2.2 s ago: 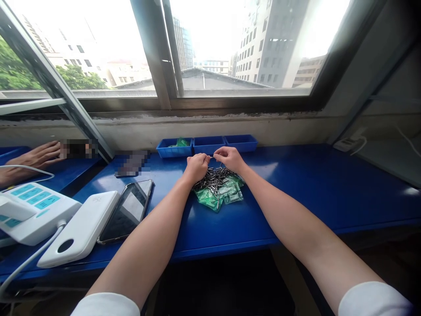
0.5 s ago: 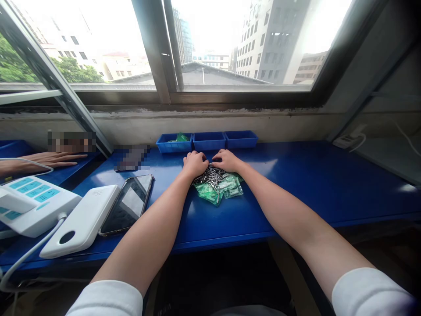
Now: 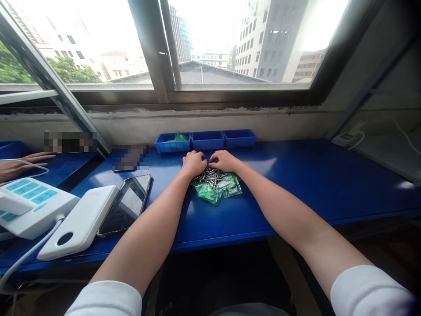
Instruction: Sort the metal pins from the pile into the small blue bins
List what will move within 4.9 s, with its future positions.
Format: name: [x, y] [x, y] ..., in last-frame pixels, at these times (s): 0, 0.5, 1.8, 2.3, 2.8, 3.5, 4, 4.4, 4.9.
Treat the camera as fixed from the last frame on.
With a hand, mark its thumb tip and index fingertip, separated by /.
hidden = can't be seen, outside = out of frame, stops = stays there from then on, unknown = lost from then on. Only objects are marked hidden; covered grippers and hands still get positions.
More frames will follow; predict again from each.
small metal pin: [209, 164] [211, 154] [236, 133] hidden hidden hidden hidden hidden hidden
left hand: [206, 160]/[205, 160] [209, 152]/[209, 159] [206, 153]/[205, 151] [206, 157]/[206, 157] [203, 158]/[207, 159] [203, 158]/[207, 157] [207, 153]/[210, 149] [216, 156]/[215, 155] [208, 150]/[209, 157]
right hand: [209, 165]/[209, 165] [210, 156]/[212, 162] [232, 149]/[235, 135] [229, 151]/[234, 137] [223, 149]/[224, 143] [212, 164]/[211, 164] [210, 148]/[212, 149] stops

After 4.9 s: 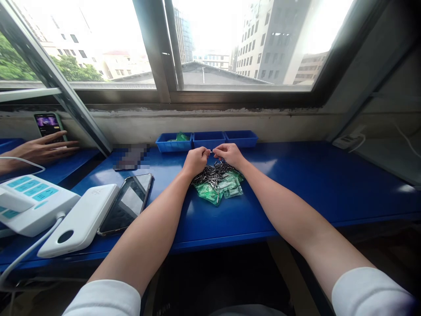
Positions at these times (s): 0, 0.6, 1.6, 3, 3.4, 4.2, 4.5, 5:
small metal pin: [212, 152] [226, 135] hidden hidden hidden hidden hidden hidden
left hand: [209, 150]/[210, 157] [206, 149]/[206, 150] [209, 156]/[208, 154] [200, 149]/[201, 150] [212, 158]/[214, 158] [209, 162]/[213, 163] [208, 162]/[215, 158] [211, 156]/[213, 152]
right hand: [212, 151]/[214, 153] [228, 147]/[227, 139] [229, 150]/[237, 137] [220, 158]/[219, 156] [217, 160]/[218, 162] [217, 158]/[216, 158] [216, 161]/[217, 162] [216, 158]/[217, 160]

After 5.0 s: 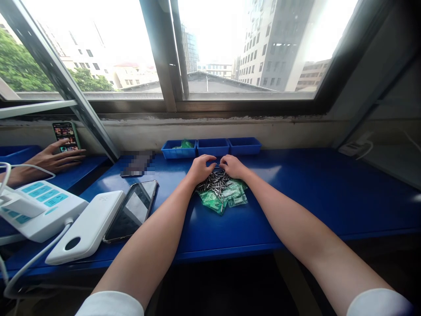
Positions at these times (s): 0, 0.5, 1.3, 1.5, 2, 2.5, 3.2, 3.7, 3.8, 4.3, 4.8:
small metal pin: [218, 163] [216, 160] [216, 161] [217, 157] [240, 140] [240, 140] hidden hidden hidden hidden hidden
left hand: [215, 163]/[217, 159] [213, 158]/[214, 162] [215, 157]/[211, 168] [211, 156]/[209, 162] [212, 161]/[207, 164] [213, 162]/[208, 166] [213, 163]/[208, 166] [215, 167]/[212, 167] stops
right hand: [220, 164]/[221, 167] [219, 163]/[218, 162] [220, 161]/[218, 163] [221, 160]/[220, 159] [231, 158]/[238, 143] [233, 159]/[239, 144] [231, 157]/[237, 144] [217, 172]/[217, 170] [217, 171]/[217, 171] [216, 168]/[218, 171] [216, 156]/[220, 161]

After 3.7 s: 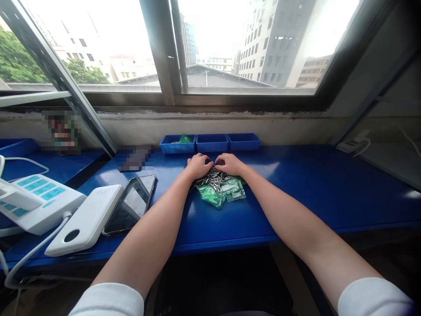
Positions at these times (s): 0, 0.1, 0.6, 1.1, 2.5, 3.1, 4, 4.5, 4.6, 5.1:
small metal pin: hidden hidden hidden [216, 153] [214, 155] [226, 139] hidden hidden hidden hidden
left hand: [213, 162]/[211, 162] [213, 162]/[211, 162] [212, 163]/[210, 162] [214, 159]/[213, 160] [213, 159]/[213, 160] [202, 151]/[197, 148] [214, 166]/[213, 167] [213, 165]/[213, 167] [213, 164]/[212, 167] [211, 159]/[212, 161]
right hand: [215, 168]/[215, 166] [215, 167]/[216, 166] [214, 164]/[217, 167] [215, 152]/[219, 156] [217, 158]/[214, 154] [219, 153]/[223, 141] [220, 162]/[218, 165] [221, 160]/[219, 162] [221, 161]/[219, 163] [217, 163]/[215, 161]

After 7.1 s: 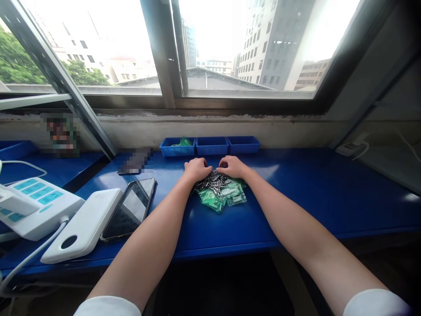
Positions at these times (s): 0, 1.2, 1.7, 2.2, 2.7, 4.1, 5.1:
small metal pin: hidden [216, 157] [215, 158] [216, 155] [239, 140] hidden hidden
left hand: [212, 167]/[206, 168] [215, 160]/[216, 161] [211, 158]/[213, 160] [211, 159]/[210, 154] [200, 163]/[202, 162] [212, 163]/[212, 164] [216, 161]/[217, 164]
right hand: [216, 170]/[219, 169] [215, 154]/[222, 166] [217, 155]/[219, 157] [222, 156]/[221, 155] [235, 159]/[239, 142] [219, 164]/[223, 165] [215, 158]/[222, 157]

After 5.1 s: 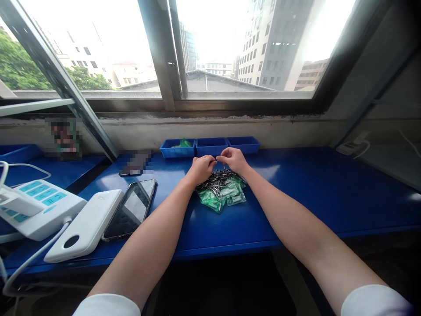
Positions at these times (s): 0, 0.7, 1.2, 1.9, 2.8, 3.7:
small metal pin: [216, 159] [216, 160] [235, 140] hidden hidden hidden
small metal pin: hidden hidden hidden hidden [215, 169] [217, 159]
right hand: [215, 158]/[222, 158] [218, 159]/[218, 160] [234, 155]/[236, 143] [228, 156]/[227, 149] [215, 171]/[216, 171] [217, 157]/[219, 161]

